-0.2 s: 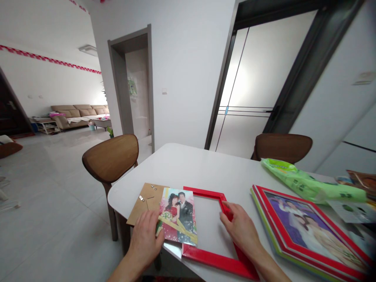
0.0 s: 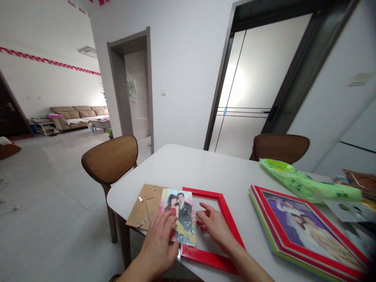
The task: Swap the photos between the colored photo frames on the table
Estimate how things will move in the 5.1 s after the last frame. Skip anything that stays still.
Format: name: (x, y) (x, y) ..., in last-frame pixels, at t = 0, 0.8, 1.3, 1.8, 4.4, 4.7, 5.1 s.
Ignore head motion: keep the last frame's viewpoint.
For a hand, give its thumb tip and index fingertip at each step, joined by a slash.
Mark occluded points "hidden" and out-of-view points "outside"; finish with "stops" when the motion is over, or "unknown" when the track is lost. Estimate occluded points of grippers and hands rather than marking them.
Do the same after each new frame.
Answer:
photo of couple in red dress and dark suit: (177, 215) (209, 219) (211, 223) (209, 223) (212, 212) stops
brown backing board with stand: (146, 207) (146, 207) (146, 207) (146, 207) (162, 206) (156, 201) (197, 215)
left hand: (173, 241)/(178, 219) (185, 217)/(180, 202) (194, 249)/(196, 227) (203, 252)/(204, 235) (145, 227)/(146, 217) (145, 218)/(150, 213) (186, 239)/(193, 232)
right hand: (198, 211)/(197, 203) (220, 210)/(215, 199) (222, 211)/(213, 201) (218, 211)/(219, 208) (188, 219)/(188, 209) (162, 222)/(161, 207) (215, 244)/(206, 228)

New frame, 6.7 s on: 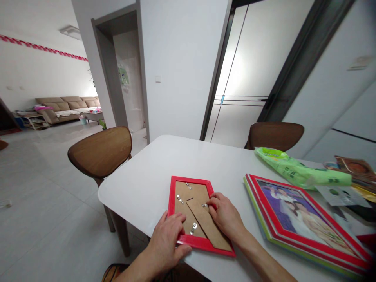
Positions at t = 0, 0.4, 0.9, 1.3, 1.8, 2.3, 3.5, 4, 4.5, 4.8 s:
red photo frame: (196, 212) (195, 212) (193, 212) (192, 212) (192, 213) (189, 210) (342, 213) (215, 174) (182, 183) (182, 183)
photo of couple in red dress and dark suit: hidden hidden hidden hidden hidden hidden (340, 212) (213, 172) (184, 177) (184, 177)
stack of colored frames with purple wedding photo on top: (297, 215) (297, 215) (297, 215) (297, 215) (297, 215) (297, 215) (316, 223) (211, 183) (183, 194) (183, 194)
left hand: (188, 251)/(186, 237) (188, 250)/(185, 237) (189, 250)/(186, 237) (187, 251)/(185, 237) (189, 257)/(184, 238) (186, 243)/(176, 233) (298, 240)/(284, 215) (193, 193)/(189, 178) (165, 178)/(159, 166) (197, 161)/(177, 125)
right hand: (212, 205)/(207, 206) (206, 216)/(201, 212) (195, 234)/(187, 234) (178, 200)/(177, 206) (188, 185)/(189, 187) (212, 178)/(207, 179) (332, 214)/(318, 212) (219, 176)/(213, 175) (202, 165)/(209, 154) (193, 165)/(206, 130)

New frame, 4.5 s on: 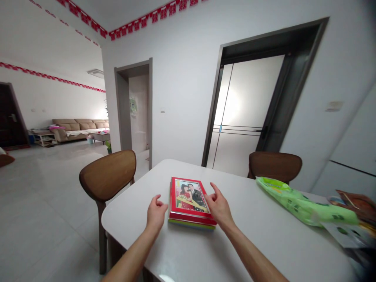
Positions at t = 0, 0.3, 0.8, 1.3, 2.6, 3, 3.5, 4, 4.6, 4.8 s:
red photo frame: (190, 197) (190, 197) (190, 197) (189, 197) (196, 279) (195, 263) (196, 244) stops
brown backing board with stand: hidden hidden hidden hidden (196, 278) (194, 260) (195, 240) (196, 244) stops
left hand: (170, 204)/(165, 191) (200, 190)/(183, 158) (170, 173)/(186, 199) (179, 214)/(183, 224) outside outside outside/(225, 272) (176, 251)/(176, 226) stops
right hand: (205, 193)/(211, 182) (197, 193)/(207, 164) (206, 177)/(203, 202) (191, 219)/(189, 205) (223, 268)/(211, 249) (218, 250)/(213, 233) (215, 234)/(212, 223) (216, 244)/(210, 232) (212, 236)/(210, 236) (212, 237)/(211, 236)

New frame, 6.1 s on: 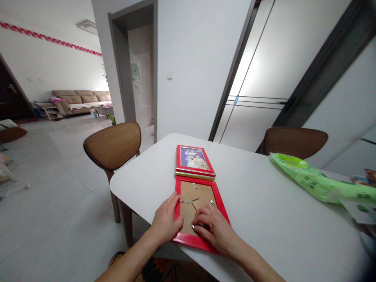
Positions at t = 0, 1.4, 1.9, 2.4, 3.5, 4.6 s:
red photo frame: (200, 211) (205, 217) (211, 228) (206, 217) (213, 220) (216, 220)
photo of couple in red dress and dark suit: hidden hidden hidden (206, 216) (184, 198) (184, 205)
brown backing board with stand: (199, 208) (203, 213) (192, 204) (153, 201) stops
left hand: (180, 216)/(181, 195) (181, 219)/(182, 197) (172, 198)/(174, 201) (141, 200)/(140, 196) (179, 215)/(179, 195) (185, 238)/(194, 209)
right hand: (196, 225)/(192, 225) (205, 218)/(204, 208) (206, 203)/(203, 193) (227, 210)/(226, 198) (231, 205)/(231, 194) (196, 200)/(192, 193)

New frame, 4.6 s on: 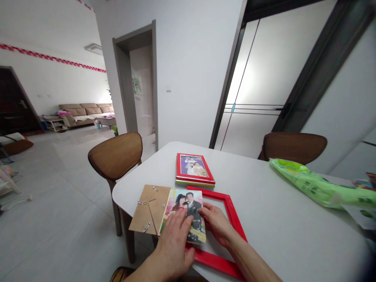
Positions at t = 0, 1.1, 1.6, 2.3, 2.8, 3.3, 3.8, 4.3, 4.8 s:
red photo frame: (214, 229) (214, 229) (214, 229) (214, 229) (214, 229) (212, 221) stops
photo of couple in red dress and dark suit: (184, 213) (215, 221) (213, 224) (213, 225) hidden hidden hidden hidden hidden
brown backing board with stand: (150, 209) (150, 209) (150, 209) (157, 202) (214, 221) (212, 219) (212, 221) (212, 222) (209, 218)
left hand: (185, 246)/(193, 216) (202, 254)/(204, 231) (203, 260)/(202, 234) (145, 221)/(151, 208) (209, 255)/(207, 235) (207, 270)/(206, 246) (200, 265)/(200, 251) (199, 264)/(199, 251) (198, 262)/(198, 249)
right hand: (195, 207)/(191, 201) (222, 207)/(218, 198) (223, 209)/(227, 207) (171, 225)/(167, 209) (232, 251)/(226, 232) (230, 244)/(224, 231) (229, 216)/(224, 216) (229, 225)/(223, 222) (216, 263)/(204, 246)

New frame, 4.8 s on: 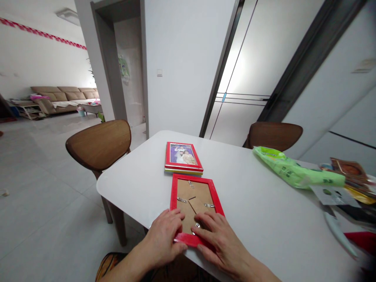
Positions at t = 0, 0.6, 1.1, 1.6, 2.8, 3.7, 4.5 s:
red photo frame: (197, 209) (195, 210) (193, 214) (194, 215) (195, 219) (243, 196) (271, 205)
brown backing board with stand: (196, 205) (195, 207) (193, 210) (193, 211) (194, 218) (235, 193) hidden
left hand: (183, 247)/(184, 235) (182, 251)/(182, 236) (180, 252)/(180, 239) (180, 252)/(180, 240) (178, 259)/(180, 240) (251, 238)/(232, 214) (256, 224)/(254, 209)
right hand: (200, 246)/(190, 232) (202, 253)/(191, 239) (182, 205)/(177, 204) (178, 202)/(178, 205) (190, 179)/(191, 183) (224, 209)/(209, 196) (287, 200)/(287, 197)

